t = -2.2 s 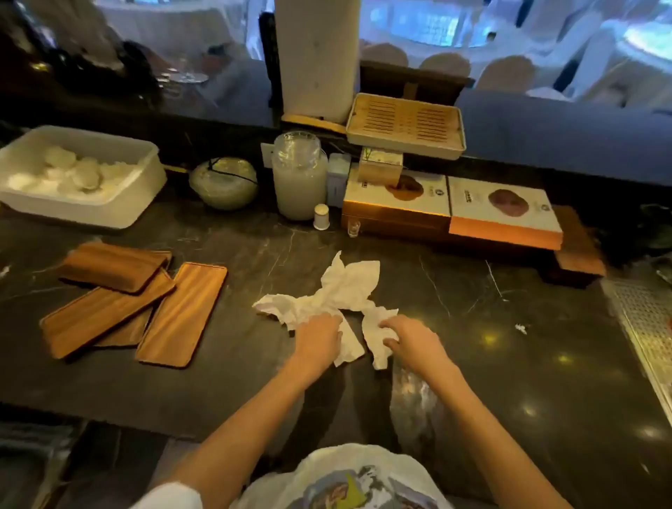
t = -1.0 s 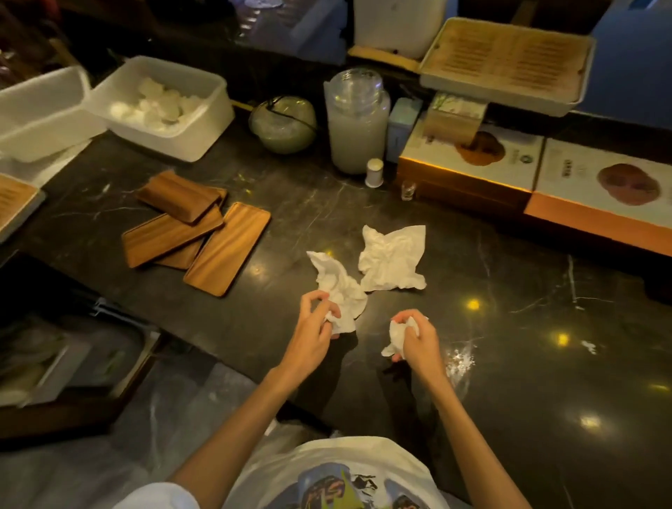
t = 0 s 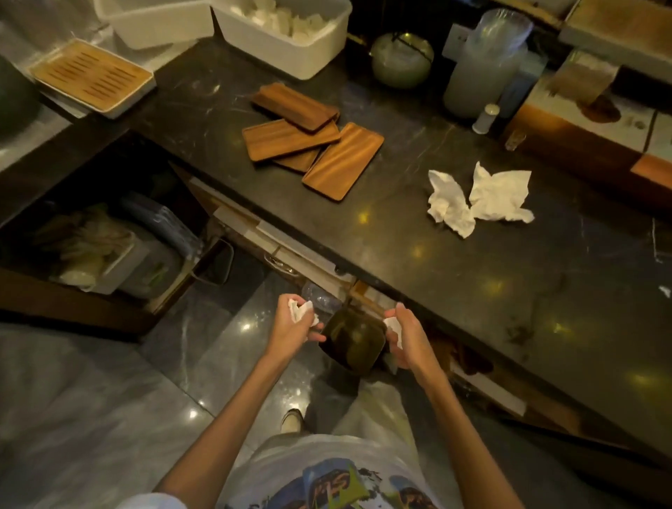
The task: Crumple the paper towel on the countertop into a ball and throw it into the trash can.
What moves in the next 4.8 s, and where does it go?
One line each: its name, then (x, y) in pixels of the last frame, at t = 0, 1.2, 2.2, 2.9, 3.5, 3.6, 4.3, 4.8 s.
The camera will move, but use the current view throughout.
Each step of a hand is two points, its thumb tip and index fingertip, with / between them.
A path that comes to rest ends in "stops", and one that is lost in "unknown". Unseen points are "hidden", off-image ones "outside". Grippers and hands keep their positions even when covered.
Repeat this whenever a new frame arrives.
white paper towel: (301, 312) (337, 341) stops
white paper towel: (394, 330) (366, 343) (356, 352) stops
white paper towel: (449, 204) (449, 204) (449, 204) (449, 204) (449, 204) (449, 204) (463, 211) (449, 204)
left hand: (312, 311)/(306, 303) (332, 337)/(336, 336) (311, 335)/(309, 319) (303, 266)/(310, 235) (429, 218)/(435, 195) (449, 209)/(455, 187) (463, 212)/(461, 200) (450, 207)/(448, 198)
right hand: (388, 307)/(382, 320) (351, 346)/(354, 339) (334, 345)/(338, 325) (367, 290)/(384, 247) (500, 237)/(523, 208) (508, 223)/(526, 197) (490, 205)/(488, 188) (500, 207)/(495, 202)

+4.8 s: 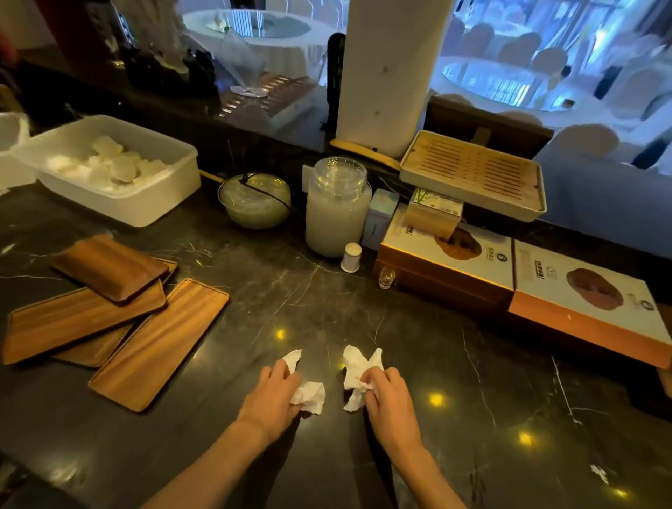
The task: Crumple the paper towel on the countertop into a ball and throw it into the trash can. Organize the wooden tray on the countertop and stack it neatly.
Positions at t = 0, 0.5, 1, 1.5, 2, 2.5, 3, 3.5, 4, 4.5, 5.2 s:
white paper towel: (304, 390) (270, 367) (218, 445) outside outside outside outside outside outside stops
white paper towel: (360, 375) (355, 374) outside outside hidden outside outside outside outside stops
left hand: (303, 399)/(302, 381) (268, 379)/(282, 387) (249, 441)/(249, 443) outside outside outside outside outside outside outside outside
right hand: (369, 388)/(361, 383) (379, 394)/(357, 379) outside outside outside outside outside outside outside outside outside

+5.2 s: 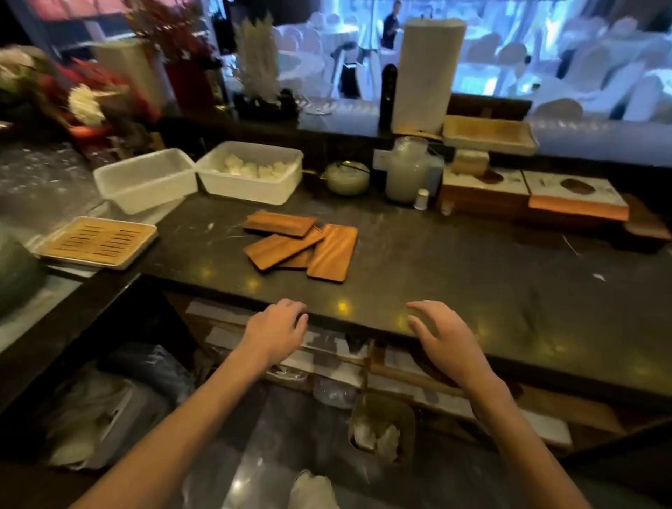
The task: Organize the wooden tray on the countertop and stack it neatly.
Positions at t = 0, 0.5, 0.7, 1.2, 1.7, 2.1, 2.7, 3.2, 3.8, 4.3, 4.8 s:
rectangular wooden tray: (279, 224) (279, 224) (279, 224) (282, 223) (319, 194) (417, 234) (465, 289) (458, 288) (450, 273) stops
rectangular wooden tray: (284, 248) (284, 248) (284, 248) (284, 248) (284, 248) (284, 248) (284, 248) (284, 248) (286, 242) (307, 237) (444, 280)
left hand: (307, 314)/(308, 307) (271, 231)/(273, 235) (252, 205)/(254, 213) (253, 216)/(253, 216) (273, 178)/(284, 189) (380, 231)/(374, 222) (422, 279)/(420, 275) (400, 266)/(397, 265) (253, 255)/(249, 257) (272, 238)/(269, 235) (405, 270)/(406, 265)
right hand: (410, 321)/(407, 305) (347, 239)/(346, 236) (325, 212)/(325, 214) (301, 225)/(306, 225) (351, 203)/(354, 197) (465, 242)/(460, 237) (510, 299)/(506, 296) (494, 291)/(502, 282) (322, 223)/(321, 225) (346, 230)/(346, 233) (493, 295)/(495, 293)

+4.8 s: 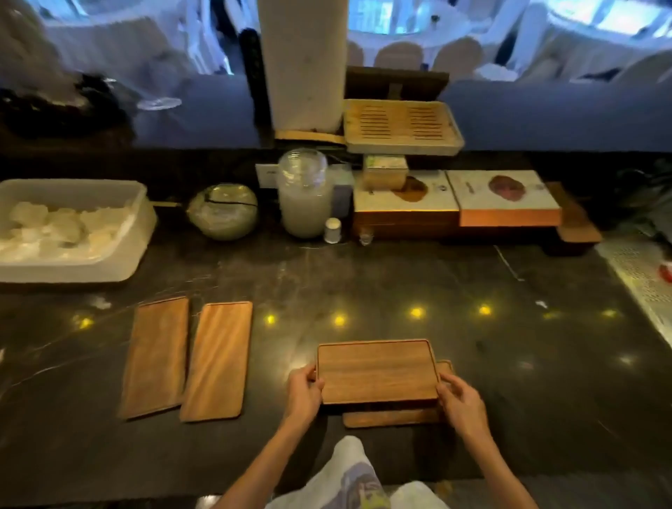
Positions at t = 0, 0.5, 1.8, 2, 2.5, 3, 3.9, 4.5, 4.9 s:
rectangular wooden tray: (377, 372) (402, 392) (397, 400) (397, 400) (397, 400) (397, 400) hidden hidden hidden
rectangular wooden tray: (217, 360) (217, 360) (211, 358) (207, 362) (289, 331) (394, 383) (406, 397) (384, 401) (384, 401)
left hand: (323, 379)/(323, 365) (351, 403)/(352, 389) (183, 406)/(180, 397) (184, 411)/(175, 396) (245, 351)/(240, 339) (339, 376)/(332, 366) (358, 403)/(345, 380) (248, 387)/(248, 374) (117, 401)/(115, 402)
right hand: (440, 387)/(440, 377) (466, 409)/(464, 394) (234, 378)/(243, 372) (230, 382)/(226, 387) (299, 349)/(302, 342) (448, 399)/(449, 384) (447, 410)/(462, 379) (363, 382)/(365, 361) (183, 390)/(191, 374)

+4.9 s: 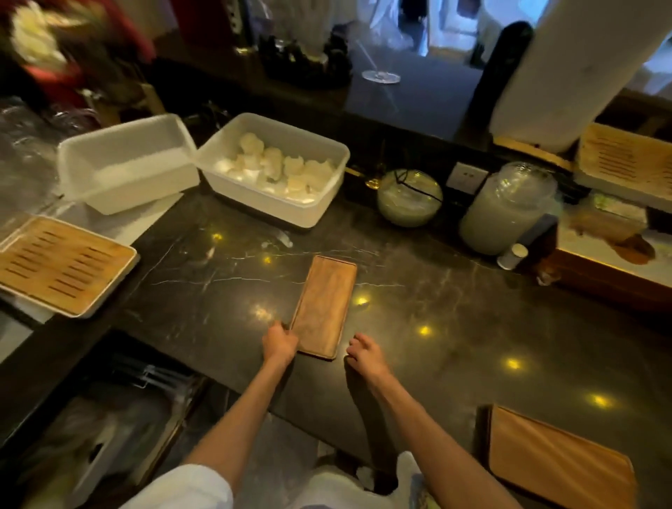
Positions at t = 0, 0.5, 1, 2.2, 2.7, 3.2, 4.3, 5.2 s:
rectangular wooden tray: hidden hidden hidden hidden (589, 480) (604, 474) (599, 483) hidden
rectangular wooden tray: hidden hidden hidden hidden (593, 472) (609, 468) (604, 478) hidden
rectangular wooden tray: (562, 462) (562, 462) (562, 462) hidden (621, 477) (637, 475) (635, 486) hidden
rectangular wooden tray: (323, 306) (381, 321) (533, 434) (542, 456) (568, 441) (583, 443) (575, 450) (580, 476)
left hand: (296, 334)/(290, 331) (337, 316)/(343, 307) (491, 407)/(492, 388) (515, 456)/(498, 433) (517, 454)/(528, 428) (537, 453)/(547, 424) (551, 471)/(545, 435) (562, 464)/(532, 444)
right hand: (348, 350)/(352, 339) (422, 330)/(421, 325) (615, 486)/(627, 467) (635, 499)/(629, 482) outside/(660, 490) (639, 508)/(656, 483) outside/(662, 489) outside/(660, 492)

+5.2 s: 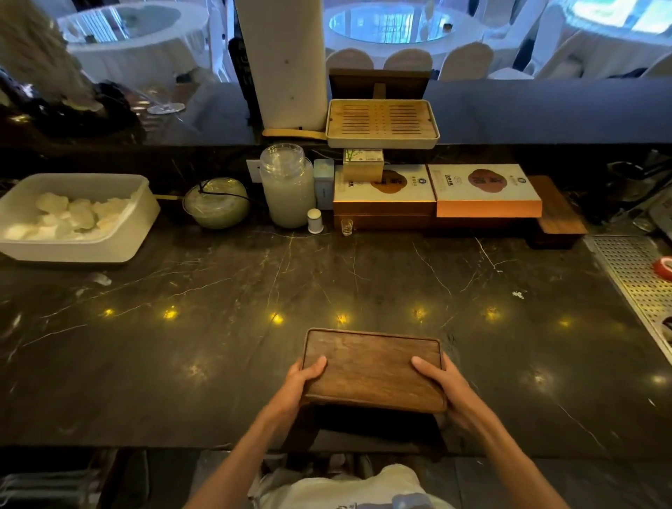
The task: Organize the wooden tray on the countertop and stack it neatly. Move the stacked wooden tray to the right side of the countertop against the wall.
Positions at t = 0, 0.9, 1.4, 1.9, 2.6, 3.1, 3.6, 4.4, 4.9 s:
rectangular wooden tray: (374, 369) (448, 460) outside outside outside (623, 213) (564, 195) stops
left hand: (327, 363)/(325, 361) (453, 455)/(408, 422) outside outside outside (626, 236)/(607, 241) (577, 219)/(567, 225) (579, 228)/(545, 223) (553, 205)/(551, 216)
right hand: (412, 364)/(415, 351) (467, 455)/(464, 405) outside/(632, 495) outside outside (635, 227)/(626, 221) (572, 207)/(570, 206) (568, 195)/(559, 198) (572, 192)/(564, 196)

